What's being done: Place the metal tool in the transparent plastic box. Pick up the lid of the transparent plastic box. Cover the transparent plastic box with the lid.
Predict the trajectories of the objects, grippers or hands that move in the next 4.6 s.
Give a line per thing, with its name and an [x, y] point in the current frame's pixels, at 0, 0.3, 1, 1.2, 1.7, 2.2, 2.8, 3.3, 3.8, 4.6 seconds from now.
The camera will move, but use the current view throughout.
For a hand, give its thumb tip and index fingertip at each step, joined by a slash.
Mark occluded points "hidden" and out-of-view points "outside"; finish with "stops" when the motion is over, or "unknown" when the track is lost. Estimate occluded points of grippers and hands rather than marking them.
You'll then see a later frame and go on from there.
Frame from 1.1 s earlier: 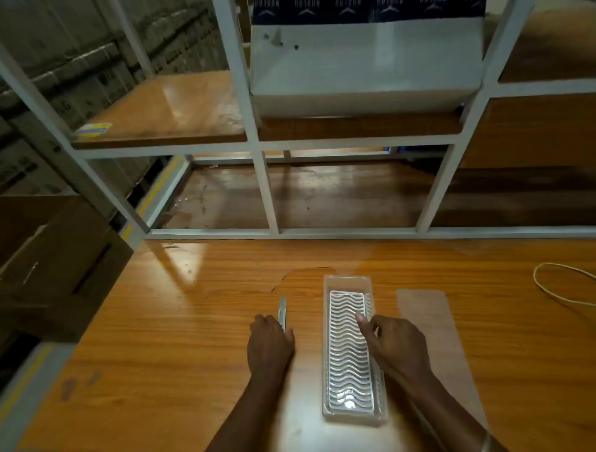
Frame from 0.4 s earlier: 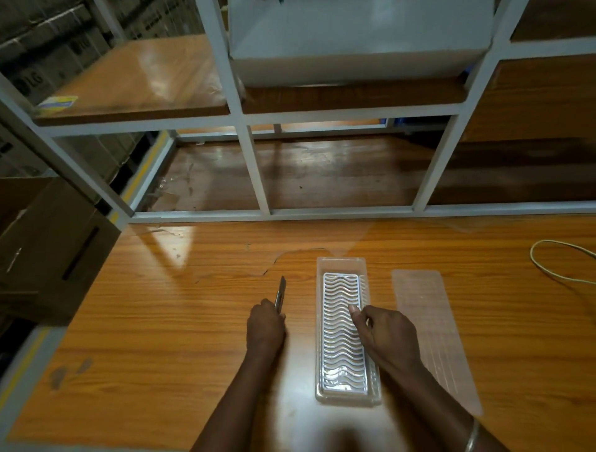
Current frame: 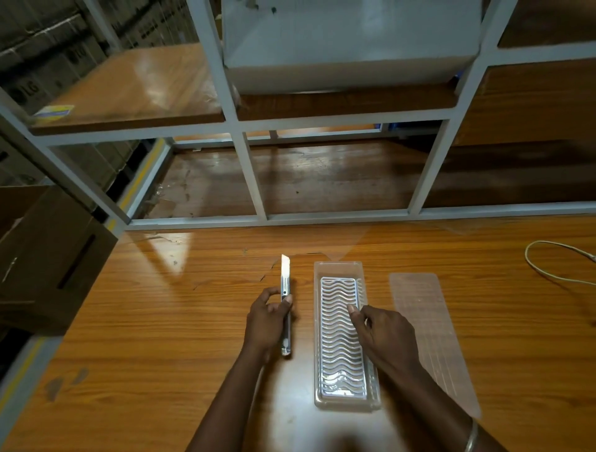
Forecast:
metal utility knife: [286, 305] [288, 306] [310, 307] [320, 315] [347, 335] [347, 344] [346, 357] [347, 338] [347, 338] hidden
translucent plastic lid: [433, 337] [433, 337] [433, 337] [433, 337] [433, 337] [433, 337] [433, 337] [424, 334] [375, 316] [351, 326]
left hand: [290, 298]/[288, 291] [286, 298]/[289, 284] [309, 299]/[303, 282] [321, 299]/[331, 297] [344, 320]/[347, 314] [339, 310]/[343, 311] [337, 315]/[343, 309] [316, 312]/[310, 304] [316, 309]/[319, 310] [330, 336]/[326, 309]
right hand: [352, 308]/[368, 336] [356, 305]/[371, 334] [379, 295]/[381, 317] [384, 295]/[385, 316] [396, 296]/[393, 317] [420, 312]/[419, 339] [398, 333]/[431, 317] [390, 326]/[434, 304] [341, 303]/[387, 277] [320, 308]/[355, 279]

